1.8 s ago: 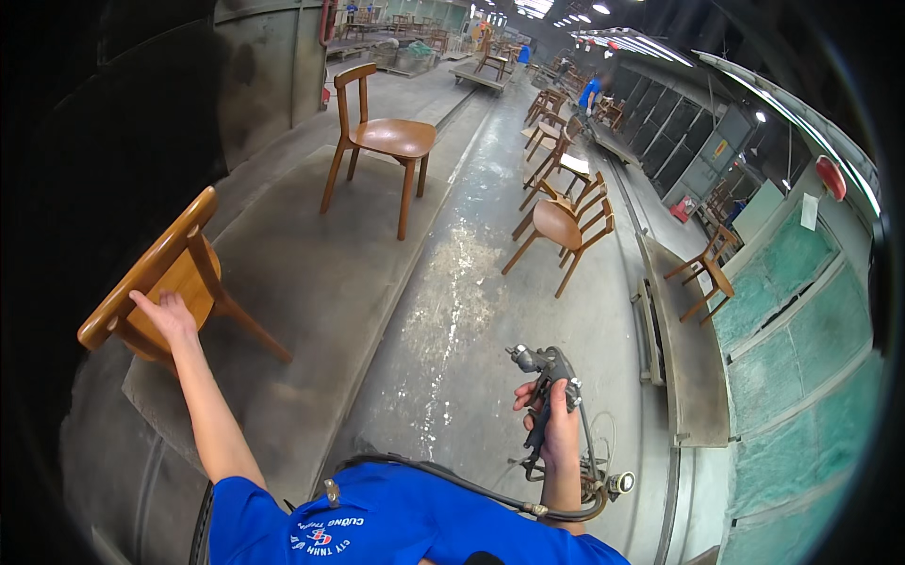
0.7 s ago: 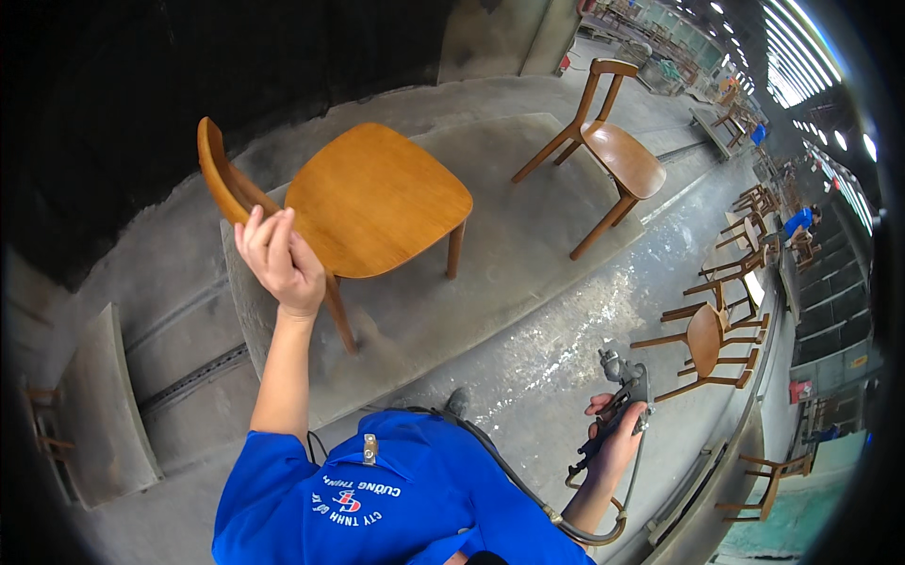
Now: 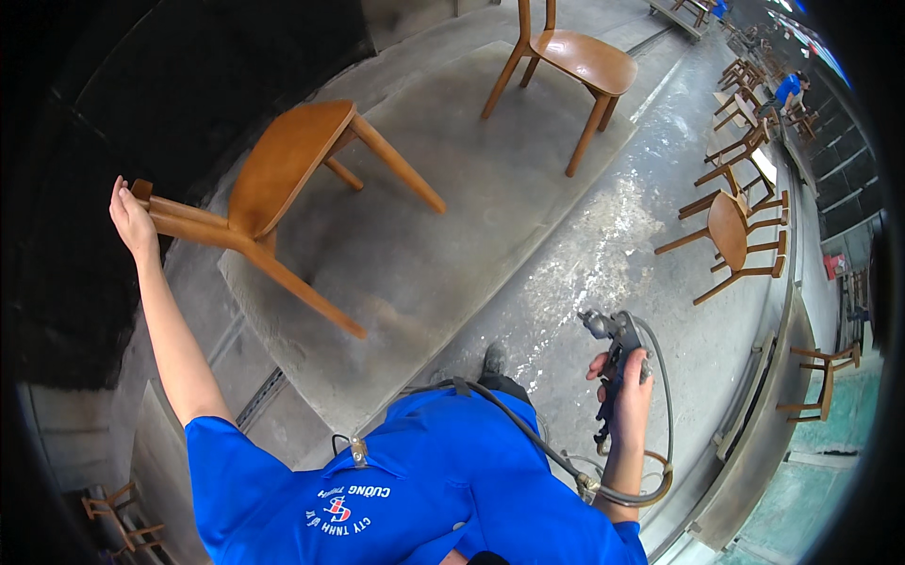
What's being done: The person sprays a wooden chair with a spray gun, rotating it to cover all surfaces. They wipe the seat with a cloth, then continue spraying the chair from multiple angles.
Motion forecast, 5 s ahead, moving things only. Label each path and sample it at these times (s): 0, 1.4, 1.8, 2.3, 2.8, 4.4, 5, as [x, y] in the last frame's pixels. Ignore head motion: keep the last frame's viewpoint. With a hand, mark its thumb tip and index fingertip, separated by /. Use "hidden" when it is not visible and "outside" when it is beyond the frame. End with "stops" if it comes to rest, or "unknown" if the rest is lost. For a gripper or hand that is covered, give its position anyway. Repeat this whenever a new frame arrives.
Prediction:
wooden chair: [283, 184] [256, 233] [248, 227] [268, 215] [275, 197] [251, 190] [256, 174]
metal spray gun with hose: [621, 350] [600, 120] [587, 142] [522, 116] [534, 134] [606, 317] [600, 310]
left hand: [122, 189]/[121, 176] [87, 287]/[81, 290] [77, 279]/[73, 282] [89, 261]/[84, 265] [95, 241]/[95, 248] [113, 162]/[128, 173] [135, 152]/[133, 158]
right hand: [643, 341]/[610, 348] [614, 105]/[598, 137] [591, 130]/[590, 158] [534, 109]/[522, 132] [546, 126]/[536, 149] [652, 310]/[596, 335] [661, 347]/[582, 323]

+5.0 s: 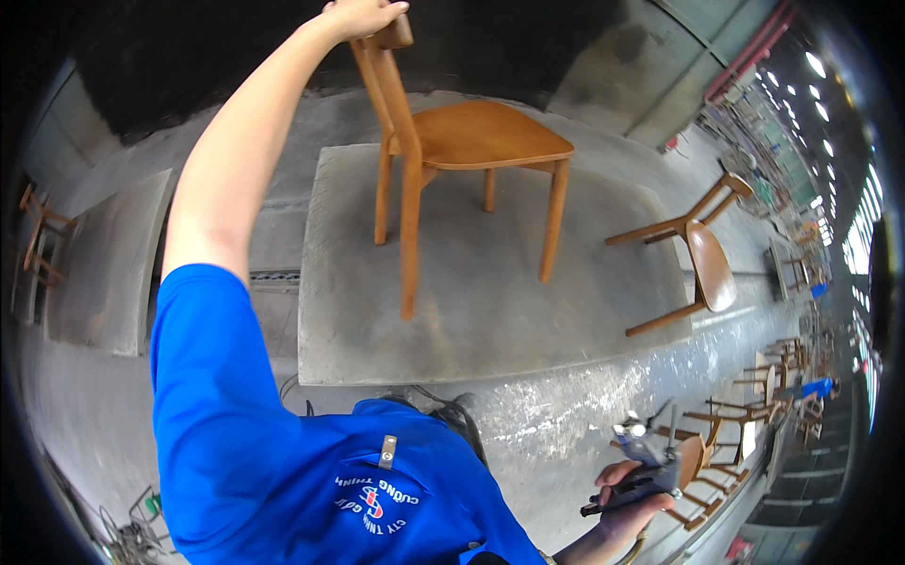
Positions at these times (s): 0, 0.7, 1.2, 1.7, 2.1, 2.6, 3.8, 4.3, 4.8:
wooden chair: [467, 141] [484, 140] [446, 132] [444, 132] [419, 133] [403, 141] [602, 200] [566, 177] [554, 174]
metal spray gun with hose: [648, 466] [579, 449] [533, 317] [515, 348] [604, 358] [628, 321] [591, 481] [575, 467] [669, 466]
left hand: [399, 11]/[385, 12] [411, 4]/[407, 11] outside outside [286, 0]/outside [246, 22]/[261, 19] [605, 119]/[610, 107] [514, 71]/[509, 82] [518, 129]/[506, 124]
right hand: [672, 509]/[623, 466] [574, 459]/[575, 448] [525, 328]/[533, 318] [508, 355]/[519, 348] [614, 363]/[589, 364] [637, 322]/[613, 332] [608, 502]/[572, 476] [581, 470]/[558, 470] [683, 486]/[651, 464]

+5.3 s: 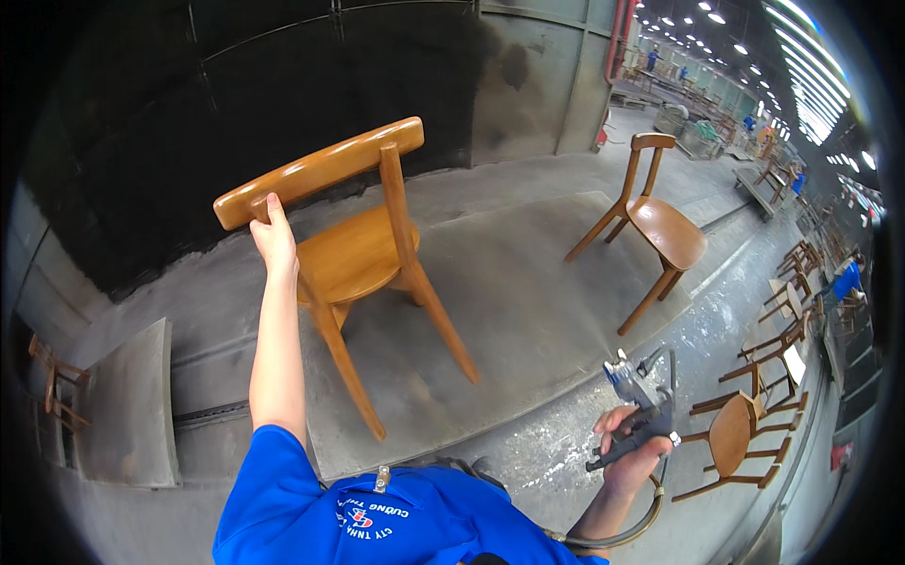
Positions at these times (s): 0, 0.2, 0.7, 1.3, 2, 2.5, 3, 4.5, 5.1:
wooden chair: [353, 254] [351, 251] [350, 251] [342, 240] [339, 238] [339, 243] [336, 238] [348, 276] [423, 284]
metal spray gun with hose: [639, 410] [635, 387] [625, 352] [566, 383] [438, 403] [363, 411] [478, 449] [548, 531] [548, 551]
left hand: [273, 195]/[274, 206] [272, 201]/[257, 203] [294, 242]/[259, 232] [323, 278]/[291, 277] [335, 299]/[312, 294] [339, 299]/[316, 293] [335, 296]/[314, 290] [343, 322]/[328, 315] [446, 360]/[429, 349]
right hand: [672, 453]/[615, 420] [665, 420]/[611, 396] [654, 383]/[600, 364] [588, 432]/[546, 394] [439, 471]/[448, 387] [350, 476]/[386, 395] [445, 520]/[482, 445] [555, 534]/[543, 527] [551, 563]/[558, 539]

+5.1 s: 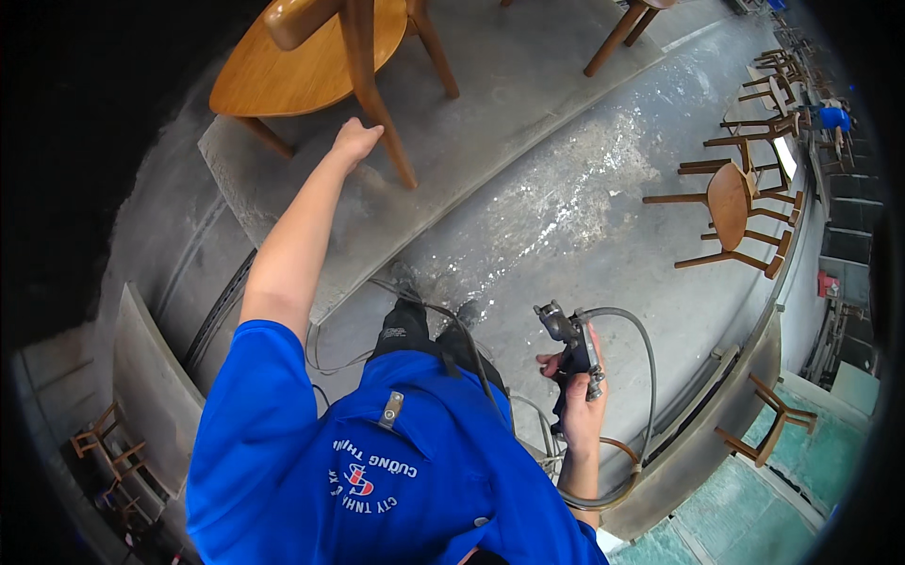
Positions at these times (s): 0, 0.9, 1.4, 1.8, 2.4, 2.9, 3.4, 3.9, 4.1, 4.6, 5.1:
wooden chair: [318, 56] [323, 40] [323, 40] [323, 40] [323, 40] [323, 40] [323, 40] [330, 34] [334, 48] [294, 159] [365, 59]
metal spray gun with hose: [575, 347] [668, 322] [637, 213] [677, 147] [809, 94] hidden hidden hidden hidden hidden hidden
left hand: [379, 128]/[357, 125] [377, 285]/[378, 288] [401, 288]/[403, 293] [416, 280]/[416, 285] [444, 249]/[446, 256] [422, 228]/[423, 233] [303, 189]/[319, 181] [248, 106]/[262, 92] [258, 133]/[265, 122] [271, 298]/[271, 267] [461, 96]/[460, 104]
right hand: [584, 369]/[584, 325] [693, 353]/[648, 323] [648, 208]/[629, 230] [702, 139]/[676, 168] unknown

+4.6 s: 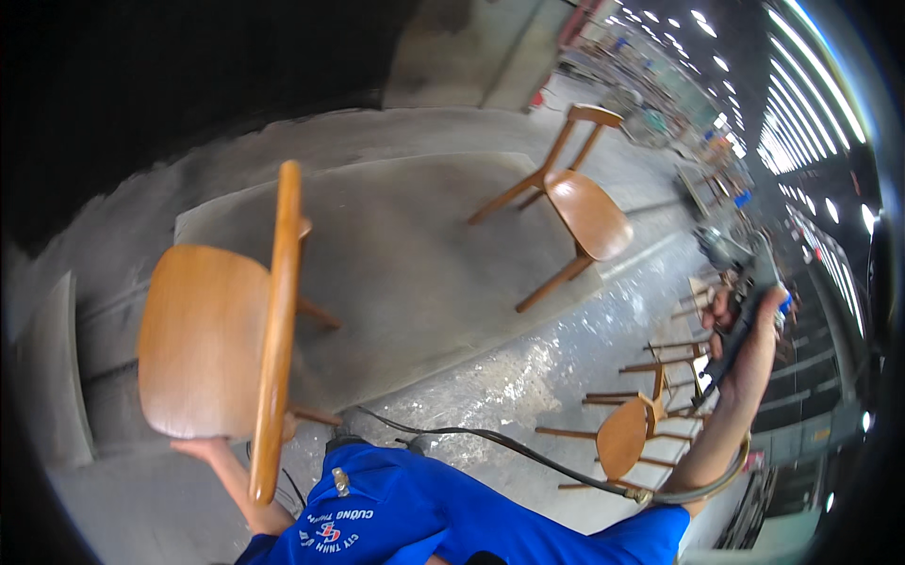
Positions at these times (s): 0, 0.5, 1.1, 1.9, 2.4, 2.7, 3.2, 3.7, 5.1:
wooden chair: [219, 339] [300, 282] [300, 282] [295, 241] [296, 219] [296, 207] [302, 195] [290, 190] [292, 205]
metal spray gun with hose: [745, 282] [705, 178] [499, 0] [687, 452] [638, 423] [564, 422] [570, 417] [600, 343] [565, 188]
left hand: [171, 432]/[178, 405] [354, 358]/[358, 356] [301, 368]/[310, 330] [284, 293]/[293, 247] [300, 245]/[283, 213] [290, 212]/[271, 185] [268, 177]/[250, 160] [230, 181]/[205, 186] [244, 225]/[219, 233]
right hand: [781, 289]/[728, 294] [750, 137]/[684, 147] outside/[479, 18] [685, 515]/[648, 453] [660, 471]/[612, 421] [582, 443]/[548, 428] [589, 416]/[558, 422] [616, 335]/[593, 355] [584, 194]/[554, 206]

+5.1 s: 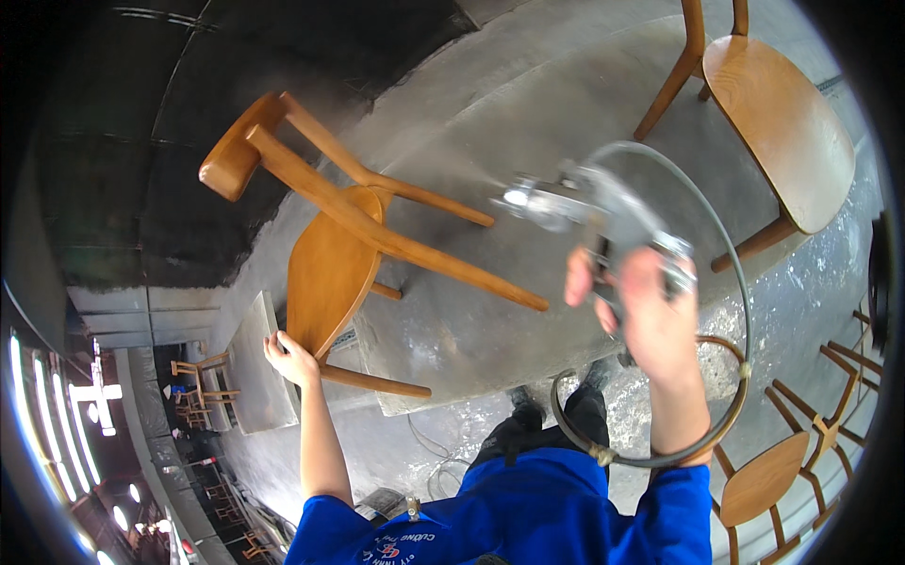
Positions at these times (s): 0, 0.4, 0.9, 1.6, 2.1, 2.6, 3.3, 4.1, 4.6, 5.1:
wooden chair: [339, 261] [339, 262] [346, 248] [338, 173] [330, 172] [336, 174] [339, 180] [359, 180] [361, 184] [381, 202]
metal spray gun with hose: [608, 226] [608, 266] [643, 310] [447, 492] [393, 420] [415, 432] [403, 349] [428, 345] [472, 351] [517, 397]
left hand: [279, 332]/[274, 335] [278, 335]/[272, 338] [273, 319]/[269, 316] [372, 315]/[373, 315] [362, 306]/[364, 306] [370, 313]/[372, 314] [383, 326]/[382, 326] [404, 338]/[395, 330] [414, 342]/[400, 331] [438, 362]/[426, 349]
right hand: [648, 265]/[592, 271] [600, 261]/[598, 288] [651, 310]/[635, 325] [424, 546]/[464, 487] [380, 460]/[412, 403] [391, 462]/[432, 411] [397, 364]/[404, 350] [423, 350]/[428, 355] [459, 367]/[480, 347] [503, 407]/[520, 393]

